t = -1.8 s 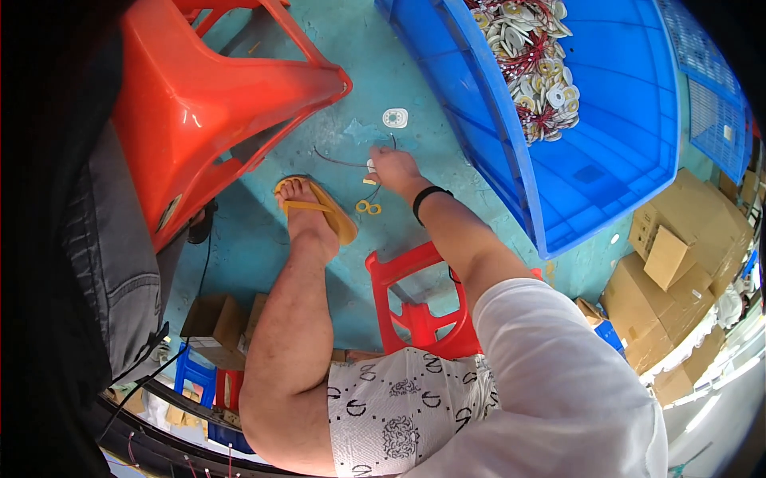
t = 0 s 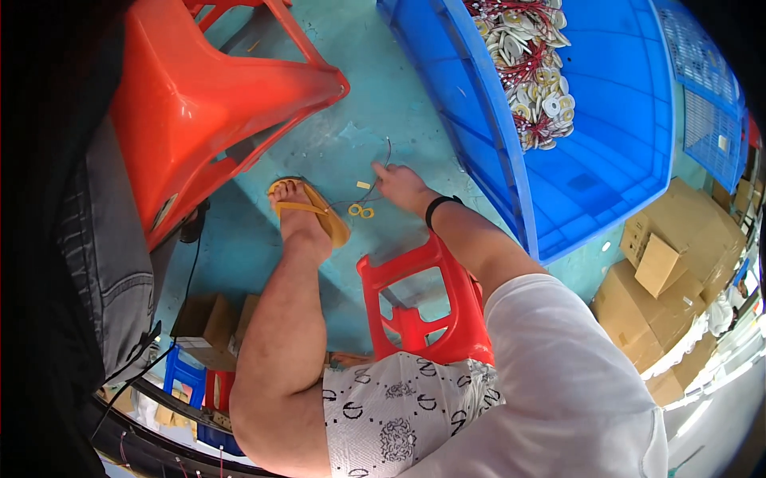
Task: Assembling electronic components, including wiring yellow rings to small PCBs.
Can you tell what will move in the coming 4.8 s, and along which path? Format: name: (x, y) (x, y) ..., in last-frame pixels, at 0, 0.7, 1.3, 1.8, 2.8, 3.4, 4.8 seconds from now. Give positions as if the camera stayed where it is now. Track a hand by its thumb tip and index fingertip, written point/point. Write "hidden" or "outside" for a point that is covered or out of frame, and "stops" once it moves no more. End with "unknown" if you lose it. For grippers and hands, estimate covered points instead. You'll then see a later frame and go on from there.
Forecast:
yellow ring with green PCB and wires: (367, 213) (363, 215) (367, 220) (432, 431) outside stops
yellow ring with green PCB and wires: (356, 209) (347, 205) (363, 199) outside outside stops
white plastic housing: hidden hidden hidden (404, 357) outside stops
white plastic housing: hidden hidden hidden (402, 349) outside stops
left hand: (317, 220)/(298, 183) (315, 219)/(294, 187) (349, 351)/(324, 335) (393, 434)/(380, 421) (390, 447)/(387, 442) (354, 442)/(344, 444) outside
right hand: (389, 189)/(387, 184) (392, 184)/(390, 181) (405, 211)/(408, 202) (395, 379)/(401, 369) outside outside outside

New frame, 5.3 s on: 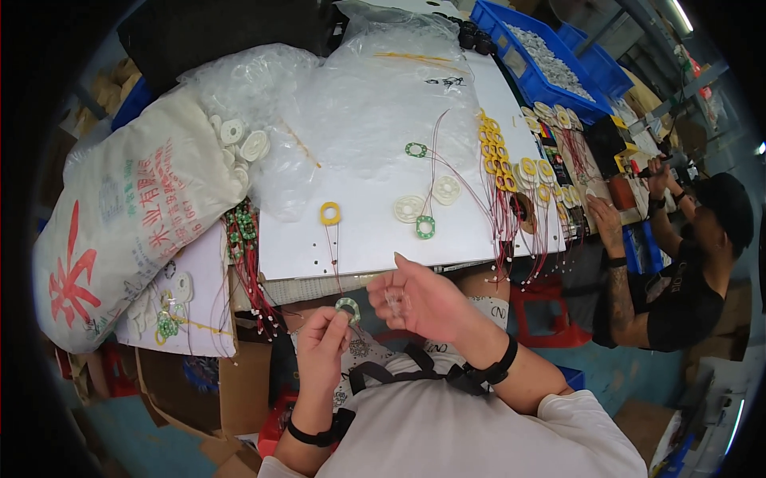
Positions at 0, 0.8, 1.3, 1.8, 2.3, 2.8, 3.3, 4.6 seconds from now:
yellow ring with green PCB and wires: (347, 311) (397, 299) (536, 270) (576, 299) (553, 307) (536, 319) (470, 292) (525, 324)
white plastic housing: (409, 209) (409, 209) (409, 209) (409, 209) (402, 204) (398, 186) (448, 296) (477, 336)
left hand: (341, 314)/(346, 319) (364, 303)/(377, 318) (410, 259)/(405, 260) (403, 213)/(398, 195) (393, 214)/(380, 196) (386, 202)/(385, 180) (437, 300)/(443, 279) (460, 350)/(457, 308)
right hand: (399, 258)/(375, 285) (403, 297)/(384, 281) (489, 276)/(479, 275) (485, 320)/(473, 322) (464, 319)/(444, 318) (455, 327)/(444, 318) (470, 301)/(464, 287) (487, 340)/(488, 328)

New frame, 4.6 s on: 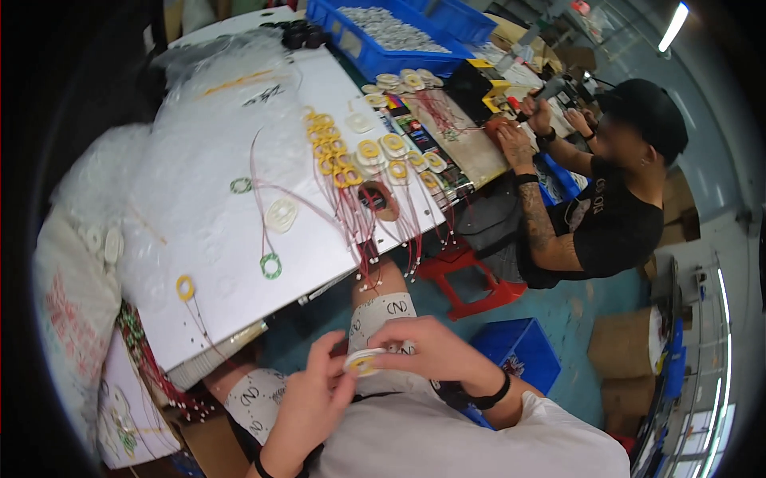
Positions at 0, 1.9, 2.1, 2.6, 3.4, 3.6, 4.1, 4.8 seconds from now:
white plastic housing: (360, 122) (380, 102) (370, 109) (311, 369) (302, 369) (298, 370) (303, 380) (297, 374)
left hand: (356, 378)/(335, 336) (330, 390)/(324, 373) (331, 391)/(327, 374) (302, 361)/(316, 349) (290, 372)/(294, 348) (305, 390)/(284, 344) (317, 402)/(286, 358) (312, 393)/(290, 360)
right hand: (379, 358)/(376, 345) (380, 113)/(389, 105) (384, 127)/(389, 113) (337, 380)/(314, 365) (320, 381)/(304, 353) (320, 380)/(306, 351) (327, 386)/(302, 363) (323, 378)/(306, 364)

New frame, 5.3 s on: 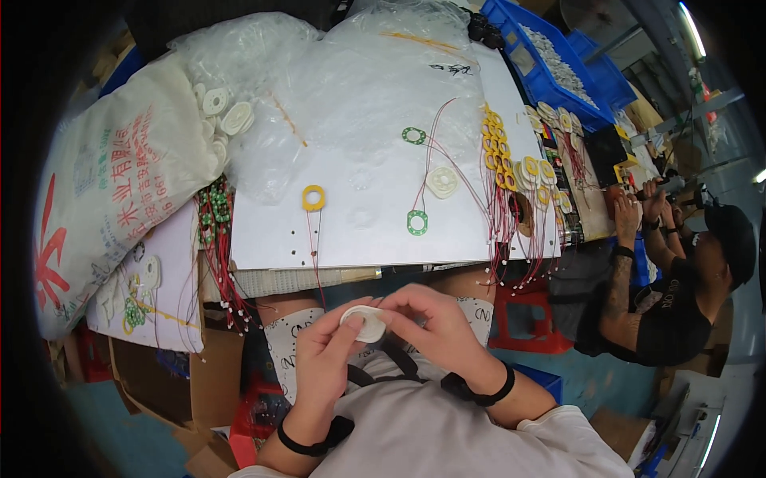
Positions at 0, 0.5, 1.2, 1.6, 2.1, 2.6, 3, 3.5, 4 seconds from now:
yellow ring with green PCB and wires: (416, 222) (402, 262) (569, 287) (425, 330) (411, 325) (406, 316) (387, 317) stops
white plastic housing: (364, 324) (350, 330) (368, 324) (388, 321) (390, 316) (391, 313) (388, 315) (384, 315) (382, 317)
left hand: (355, 316)/(366, 300) (342, 323)/(355, 307) (360, 315)/(372, 300) (378, 309)/(391, 299) (373, 306)/(391, 297) (368, 300)/(393, 297) (347, 295)/(392, 297) (342, 296)/(388, 296) (370, 314)/(385, 299)
right hand: (391, 313)/(393, 298) (418, 278)/(415, 256) (587, 271)/(572, 271) (436, 333)/(421, 313) (426, 335)/(420, 306) (417, 332)/(415, 300) (403, 332)/(397, 302) (399, 331)/(396, 301) (395, 332)/(393, 299)

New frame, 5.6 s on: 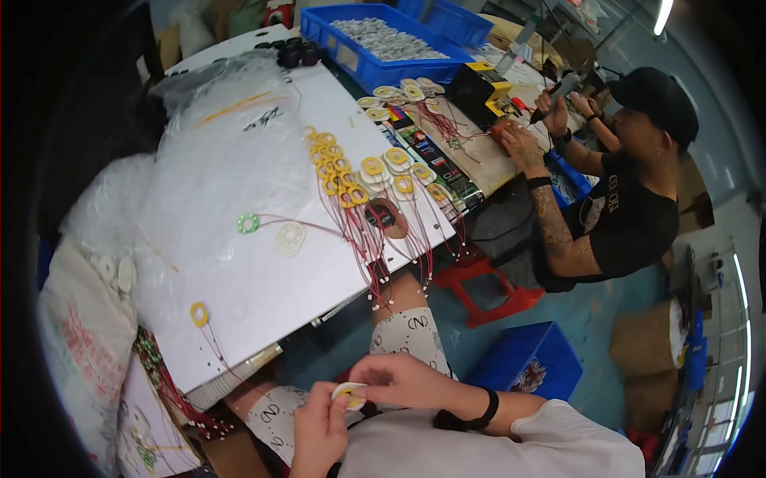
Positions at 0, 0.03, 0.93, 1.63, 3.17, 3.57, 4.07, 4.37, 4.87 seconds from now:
yellow ring with green PCB and wires: (200, 314) (200, 314) (200, 314) (200, 314) (198, 312) (262, 355) (364, 344) (372, 372) (363, 353)
yellow ring with green PCB and wires: (349, 397) (353, 398) (397, 366) (472, 308) (459, 178) stops
white plastic housing: (290, 239) (290, 239) (290, 239) (289, 238) (288, 252) (288, 252) (288, 252) (281, 249) (336, 324)
white plastic housing: (349, 396) (353, 396) (398, 366) (473, 309) (459, 178) stops
left hand: (343, 395)/(343, 394) (346, 395)/(345, 395) (364, 387)/(359, 372) (296, 247)/(267, 244) (204, 316)/(192, 309) (265, 352)/(254, 345) (291, 262)/(281, 257) (294, 258)/(278, 246) (327, 331)/(322, 315)
right hand: (359, 394)/(355, 384) (363, 394)/(359, 385) (407, 359)/(399, 353) (480, 305)/(477, 297) (494, 166)/(492, 165) (299, 369)/(288, 348) (371, 348)/(364, 340) (386, 363)/(373, 358) (380, 352)/(373, 338)

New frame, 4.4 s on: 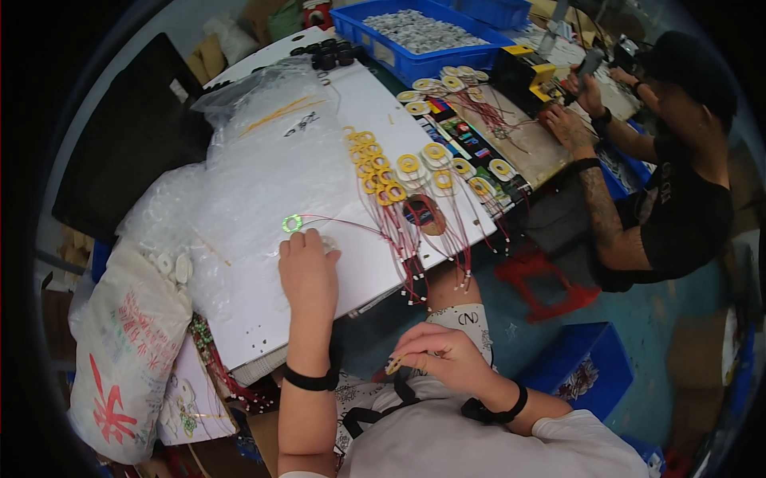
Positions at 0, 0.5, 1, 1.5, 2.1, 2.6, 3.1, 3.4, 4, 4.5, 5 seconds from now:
yellow ring with green PCB and wires: (394, 364) (382, 347) (368, 343) (368, 345) (381, 363) (400, 365) (416, 362) (426, 358) (469, 363) (535, 259) (527, 163)
white plastic housing: (326, 245) (370, 317) (381, 332) (383, 336) (394, 358) (403, 363) (411, 359) (421, 358) (476, 364) (538, 259) (528, 163)
left hand: (335, 254)/(319, 243) (355, 323)/(354, 308) (362, 362)/(351, 329) (368, 365)/(353, 331) (374, 363)/(379, 354) (396, 363)/(400, 361) (405, 358)/(409, 357) (407, 371)/(409, 366) outside outside outside
right hand: (409, 357)/(397, 352) (401, 347)/(397, 333) (385, 341)/(382, 327) (385, 342)/(384, 327) (399, 359)/(398, 349) (413, 365)/(405, 353) (424, 359)/(420, 349) (438, 355)/(434, 345) (480, 359)/(476, 351) (544, 258)/(547, 256) (532, 162)/(540, 161)

